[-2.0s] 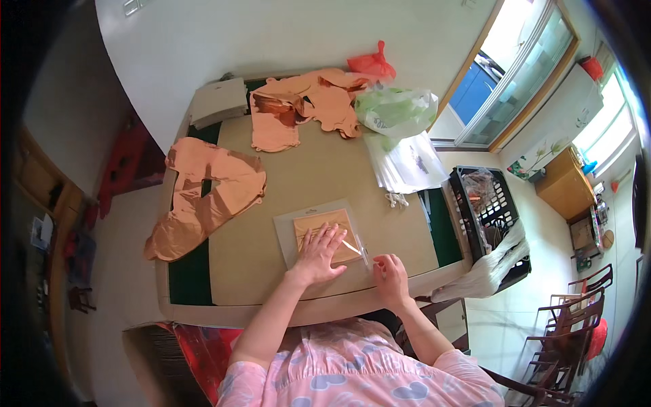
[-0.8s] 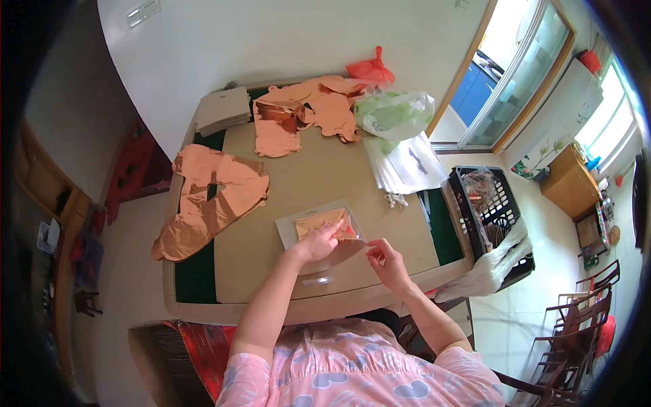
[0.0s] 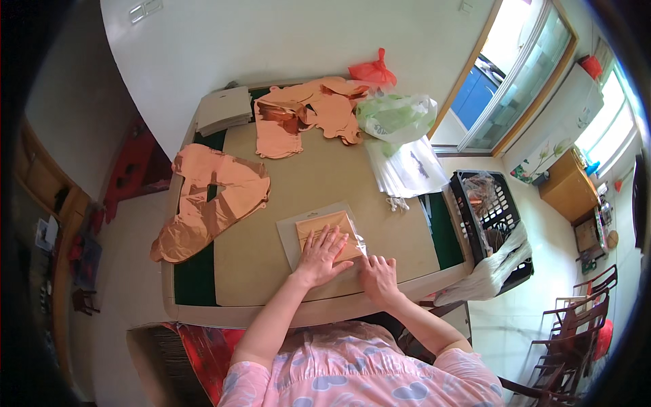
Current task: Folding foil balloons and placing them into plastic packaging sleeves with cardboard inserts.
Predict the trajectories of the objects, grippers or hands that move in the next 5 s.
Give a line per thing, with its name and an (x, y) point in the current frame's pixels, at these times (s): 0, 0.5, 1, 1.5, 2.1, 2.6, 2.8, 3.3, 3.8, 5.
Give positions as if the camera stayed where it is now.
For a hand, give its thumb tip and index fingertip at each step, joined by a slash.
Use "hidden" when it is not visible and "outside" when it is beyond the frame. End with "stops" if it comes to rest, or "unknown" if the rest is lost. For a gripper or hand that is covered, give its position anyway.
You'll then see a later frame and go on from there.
clear sleeve with folded copper balloon and card: (324, 237) (324, 238) (327, 240) (327, 240) (328, 243) (319, 243) (320, 244) (329, 246) (340, 239) (336, 241)
left hand: (349, 263)/(347, 236) (345, 259)/(347, 235) (295, 251)/(291, 232) (295, 248)/(292, 230) (312, 332)/(305, 318) (351, 286)/(352, 280) (358, 276)/(357, 275) (330, 268)/(328, 273) (146, 281)/(142, 279) (315, 283)/(314, 270)
right hand: (364, 270)/(362, 259) (371, 247)/(372, 245) (334, 288)/(323, 272) (334, 281)/(321, 265) (376, 251)/(380, 250) (362, 265)/(363, 268) (362, 265)/(363, 268) (376, 259)/(377, 262) (383, 261)/(384, 264) (376, 271)/(377, 267)

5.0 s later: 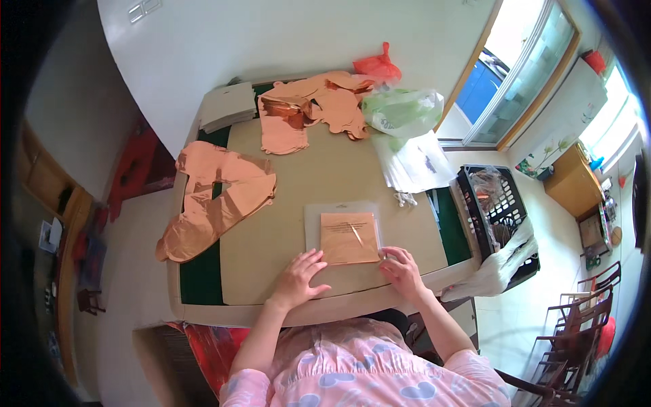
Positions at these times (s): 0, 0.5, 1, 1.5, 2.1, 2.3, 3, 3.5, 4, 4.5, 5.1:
clear sleeve with folded copper balloon and card: (345, 237) (345, 237) (344, 237) (346, 245) (297, 244) (197, 321) (211, 405) hidden hidden hidden hidden
left hand: (324, 280)/(322, 267) (322, 267)/(318, 266) (307, 262)/(306, 252) (336, 211)/(331, 204) (272, 247)/(281, 239) (180, 322)/(191, 312) outside/(203, 405) (215, 403)/(218, 404) (170, 348)/(172, 346) (273, 205)/(271, 199) (262, 191)/(256, 193)
right hand: (385, 267)/(386, 263) (381, 257)/(385, 256) (392, 253)/(390, 238) (385, 252)/(389, 239) (390, 250)/(389, 241) (396, 247)/(394, 238) (399, 236)/(397, 228) (402, 240)/(399, 233) (381, 239)/(376, 234) (305, 193)/(298, 187) (282, 190)/(272, 178)

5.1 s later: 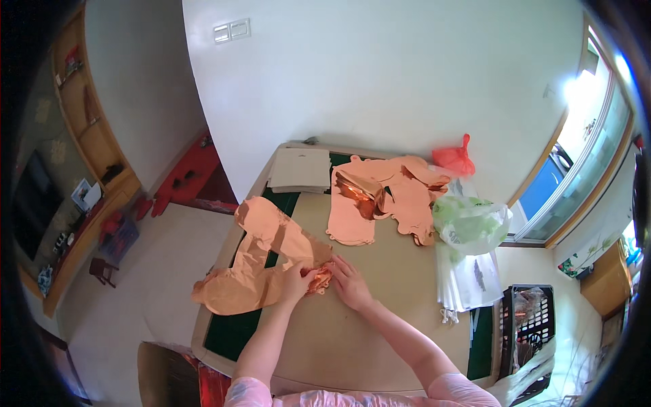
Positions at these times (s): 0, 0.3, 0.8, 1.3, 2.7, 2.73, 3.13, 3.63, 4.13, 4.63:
copper foil letter A balloon: (273, 269) (278, 257) (172, 221) (298, 271) (375, 302) (374, 300) (372, 306) stops
long copper foil balloon: (382, 191) (382, 191) (382, 191) (382, 191) (382, 191) (382, 191) (382, 191) (386, 189) (377, 190) (359, 162)
left hand: (317, 272)/(311, 270) (255, 236)/(254, 234) (121, 190)/(120, 190) (346, 317)/(357, 310) (356, 369)/(361, 356) (357, 363)/(362, 350) (372, 287)/(376, 274) (358, 213)/(362, 200) (363, 218)/(364, 207) (364, 218)/(366, 207)
right hand: (337, 279)/(331, 264) (331, 282)/(327, 268) (333, 281)/(328, 267) (408, 278)/(404, 266) (441, 312)/(444, 300) (439, 306)/(441, 294) (404, 233)/(405, 224) (416, 213)/(416, 206) (368, 213)/(380, 190) (379, 164)/(377, 152)

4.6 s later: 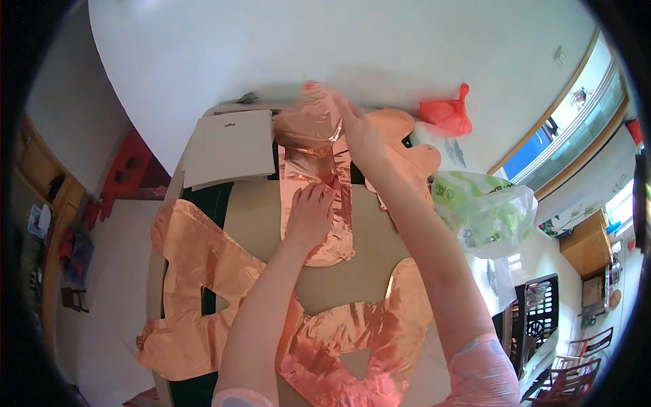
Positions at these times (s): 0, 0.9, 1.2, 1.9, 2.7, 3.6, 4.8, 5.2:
long copper foil balloon: (315, 124) (411, 119) (448, 105) (371, 344) (368, 354) stops
left hand: (330, 209)/(331, 192) (328, 207)/(329, 191) (383, 192)/(356, 137) (360, 393)/(359, 386) (323, 396)/(319, 380) outside/(353, 395) (332, 400)/(334, 386) (328, 393)/(325, 378)
right hand: (347, 126)/(343, 107) (437, 108)/(439, 104) (483, 131)/(480, 127) (383, 303)/(389, 292) (393, 363)/(397, 347) (385, 359)/(387, 341) (372, 380)/(368, 363) (375, 371)/(373, 352)

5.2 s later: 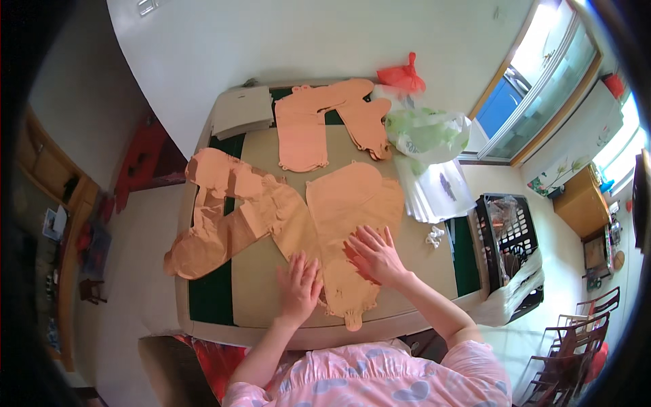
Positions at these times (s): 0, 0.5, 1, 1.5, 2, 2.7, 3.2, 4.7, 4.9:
long copper foil balloon with tabs: (301, 132) (301, 132) (303, 125) (303, 120) (340, 120) (350, 225) (350, 238) stops
left hand: (320, 281)/(315, 259) (300, 172)/(300, 169) (296, 164)/(295, 158) (290, 154)/(287, 140) (302, 109)/(305, 98) (344, 307)/(348, 299) (342, 306)/(346, 301) (340, 256)/(328, 231) (336, 244)/(319, 219)
right hand: (356, 258)/(351, 237) (322, 175)/(312, 161) (312, 160)/(312, 157) (316, 146)/(317, 145) (321, 142)/(316, 127) (364, 192)/(351, 177) (355, 212)/(356, 195) (374, 236)/(374, 224) (371, 237)/(370, 224)

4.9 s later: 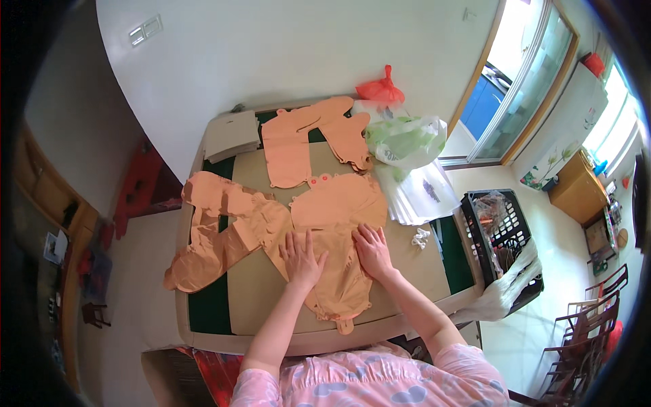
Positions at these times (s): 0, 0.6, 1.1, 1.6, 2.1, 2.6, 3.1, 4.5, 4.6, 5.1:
left hand: (325, 253)/(307, 230) (328, 256)/(315, 234) (346, 293)/(351, 272) (318, 257)/(303, 234) (318, 254)/(309, 232) (313, 242)/(299, 220) (333, 245)/(330, 228) (303, 266)/(295, 250) (308, 262)/(301, 246) (336, 258)/(332, 237)
right hand: (358, 244)/(356, 232) (358, 244)/(356, 231) (360, 241)/(358, 230) (359, 242)/(357, 232) (360, 242)/(358, 230) (358, 232)/(353, 220) (357, 238)/(356, 230) (363, 257)/(361, 243) stops

